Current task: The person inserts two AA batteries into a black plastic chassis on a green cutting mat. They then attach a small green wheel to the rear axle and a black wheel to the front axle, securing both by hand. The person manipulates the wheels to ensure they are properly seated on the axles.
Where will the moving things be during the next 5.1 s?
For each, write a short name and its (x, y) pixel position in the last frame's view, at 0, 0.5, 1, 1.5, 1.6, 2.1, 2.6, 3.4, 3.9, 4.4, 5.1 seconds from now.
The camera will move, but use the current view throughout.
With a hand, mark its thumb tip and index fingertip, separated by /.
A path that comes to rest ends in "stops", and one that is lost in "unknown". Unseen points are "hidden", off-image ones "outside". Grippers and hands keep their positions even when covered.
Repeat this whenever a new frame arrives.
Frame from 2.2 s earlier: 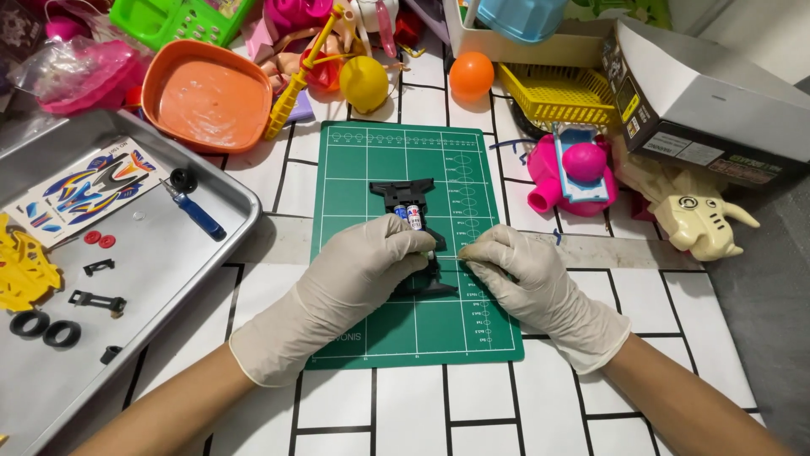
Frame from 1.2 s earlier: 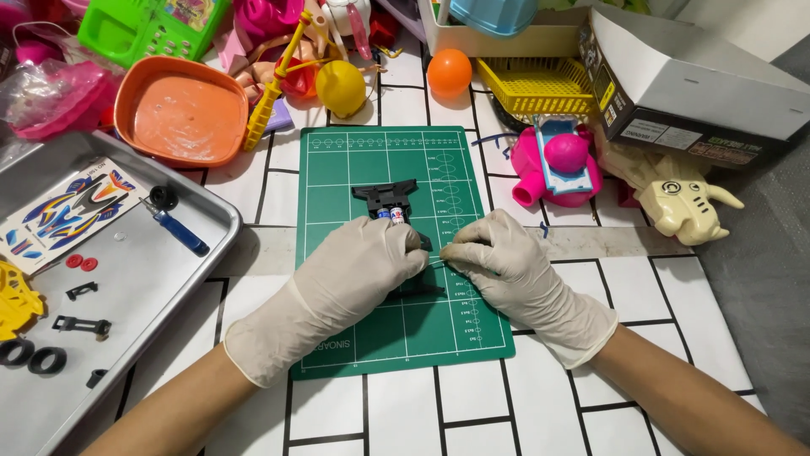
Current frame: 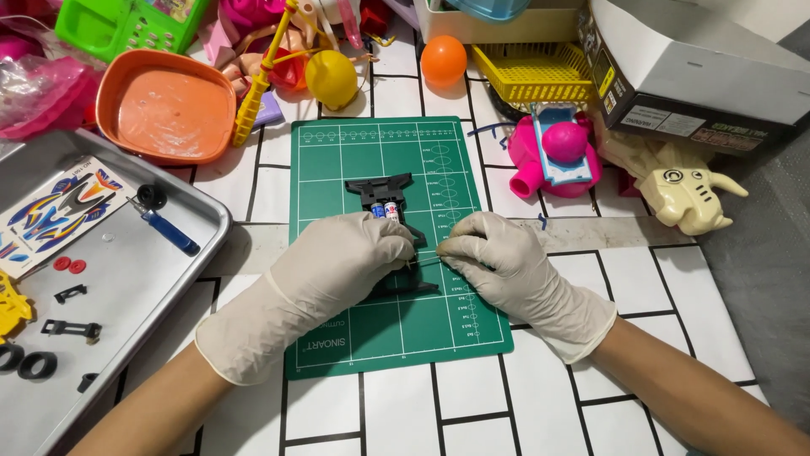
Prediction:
black toy car chassis with batteries: (389, 228) (389, 228) (390, 229) (392, 229) (396, 231) (390, 232) (387, 231) (379, 232) (376, 231) (372, 233) (368, 233)
black wheel on metal axle: (434, 256) (436, 258) (436, 259) (431, 261) (433, 263) (422, 266) (420, 265) (410, 264) (404, 262) stops
left hand: (402, 260)/(411, 259) (397, 258)/(408, 259) (396, 262)/(401, 262) (399, 277)/(409, 264) (398, 278)/(410, 266) (390, 275)/(405, 260) (385, 273)/(406, 259) (369, 269)/(400, 262) (363, 267)/(393, 260) (371, 266)/(392, 263) (370, 269)/(389, 267)
right hand: (448, 251)/(440, 251) (450, 249)/(442, 248) (445, 252)/(442, 251) (444, 249)/(435, 255) (444, 251)/(436, 256) (436, 259)/(427, 260) (429, 258)/(424, 261) (428, 261)/(418, 266) (426, 263)/(413, 265) (421, 253)/(411, 262) (418, 259)/(409, 262)

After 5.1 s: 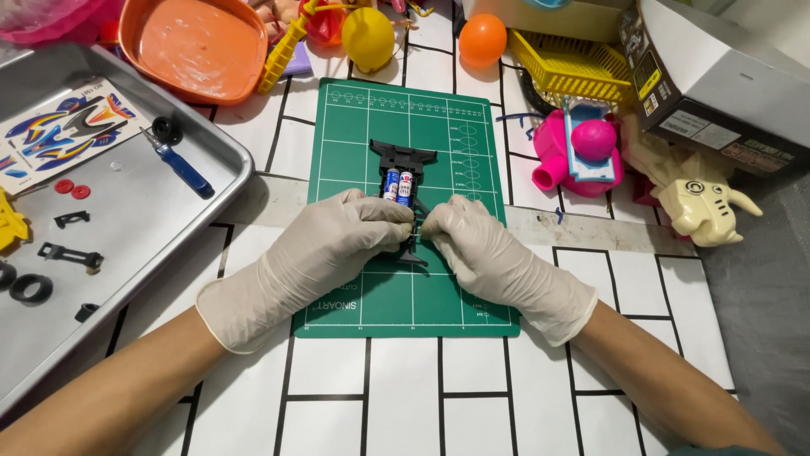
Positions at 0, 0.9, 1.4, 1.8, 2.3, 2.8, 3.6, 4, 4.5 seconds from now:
black toy car chassis with batteries: (396, 201) (403, 204) (396, 195) (393, 201) (385, 196) (373, 189) (379, 194) stops
black wheel on metal axle: (419, 234) (428, 233) (431, 237) (431, 240) (463, 234) (453, 225) (450, 228) (440, 231) (437, 237)
left hand: (393, 238)/(413, 238) (402, 219)/(381, 190) (418, 228)/(374, 173) (421, 245)/(399, 183) (415, 249)/(393, 186) (407, 239)/(381, 180) (414, 245)/(388, 186) (417, 240)/(390, 181) (420, 244)/(392, 188)
right hand: (437, 236)/(428, 238) (440, 229)/(428, 232) (445, 225)/(436, 232) (440, 231)/(434, 236) (435, 239)/(436, 220) (454, 227)/(451, 203) (452, 227)/(444, 213) (435, 226)/(430, 223) (433, 227)/(428, 228)

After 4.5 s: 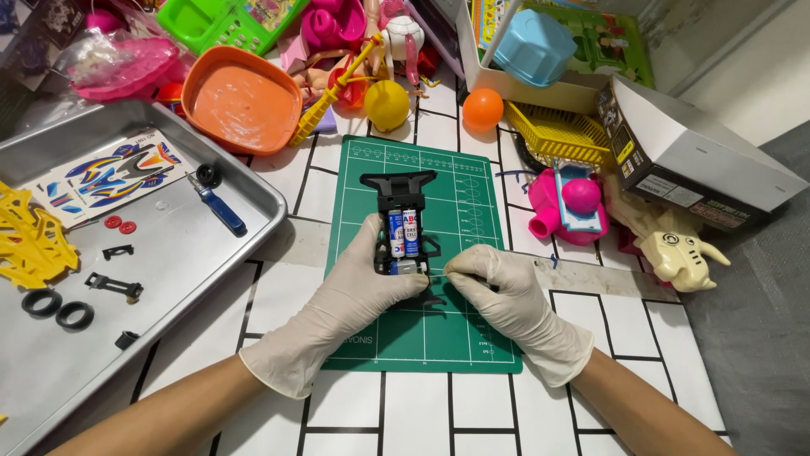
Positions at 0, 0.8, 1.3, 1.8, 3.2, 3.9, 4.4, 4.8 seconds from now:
right hand: (446, 268)/(443, 268) (445, 277)/(440, 269) (436, 275)/(431, 273) (449, 287)/(439, 276) (438, 285)/(438, 261) stops

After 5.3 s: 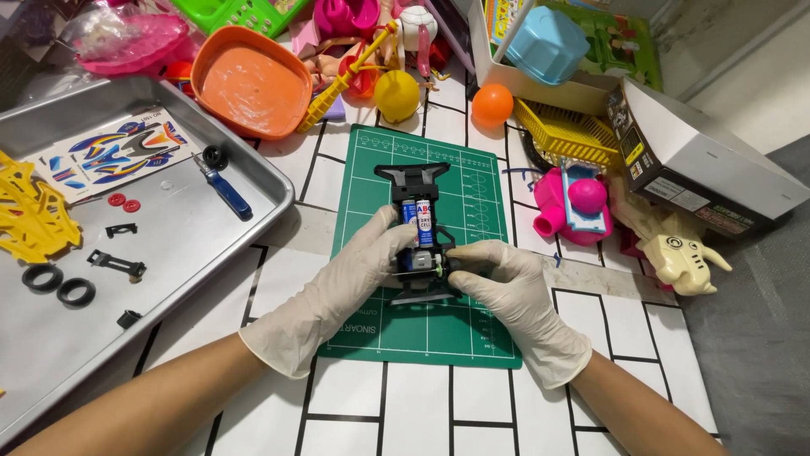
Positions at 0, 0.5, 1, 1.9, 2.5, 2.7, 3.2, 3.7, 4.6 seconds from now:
left hand: (423, 228)/(426, 218) (410, 229)/(421, 216) (409, 230)/(421, 218) (443, 245)/(431, 218) (442, 245)/(427, 223) (445, 275)/(426, 228) (441, 280)/(424, 227) stops

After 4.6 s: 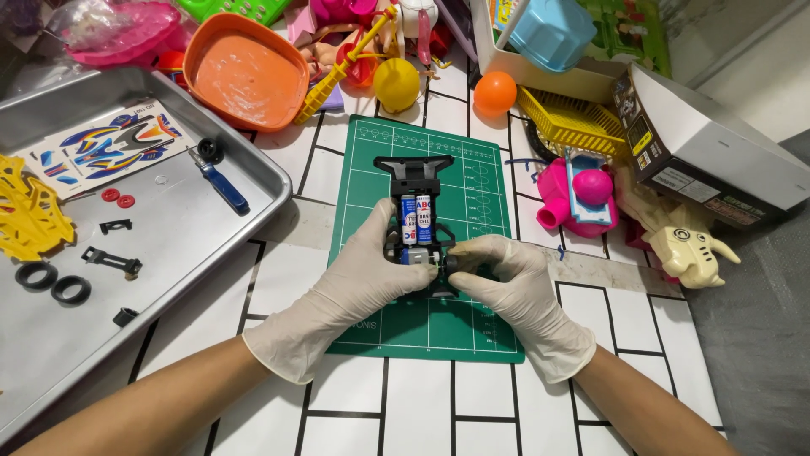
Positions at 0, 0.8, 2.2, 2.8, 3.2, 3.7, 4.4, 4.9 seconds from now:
left hand: (436, 275)/(426, 218) (438, 276)/(425, 220) (431, 277)/(427, 221) (429, 279)/(427, 225) (429, 277)/(427, 224) (434, 279)/(427, 225) (418, 236)/(416, 214) (419, 231)/(422, 208)

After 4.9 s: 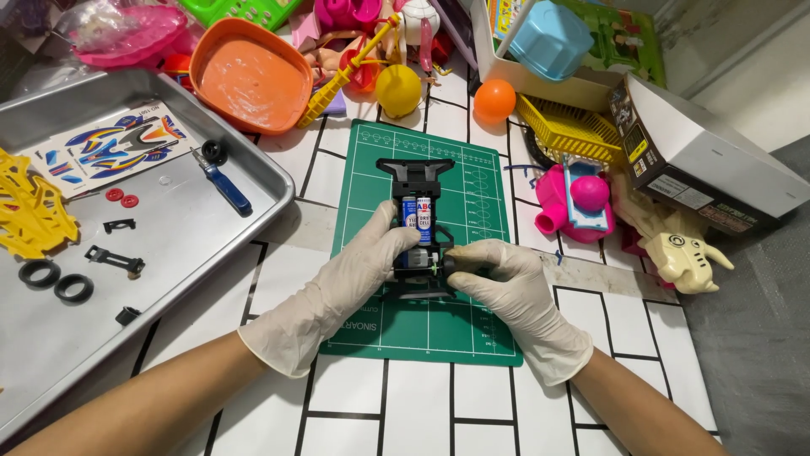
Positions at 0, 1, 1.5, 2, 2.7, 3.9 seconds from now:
black toy car chassis with batteries: (418, 228) (418, 231) (418, 232) (417, 232) (416, 232) (422, 245)
left hand: (421, 234)/(423, 212) (408, 220)/(419, 233) (406, 223)/(417, 231) (431, 233)/(426, 219) (443, 242)/(429, 224) (433, 232)/(433, 229)
right hand: (447, 279)/(454, 249) (448, 277)/(451, 252) (442, 283)/(451, 252) (446, 279)/(452, 253) (448, 277)/(451, 257) (451, 263)/(453, 240)

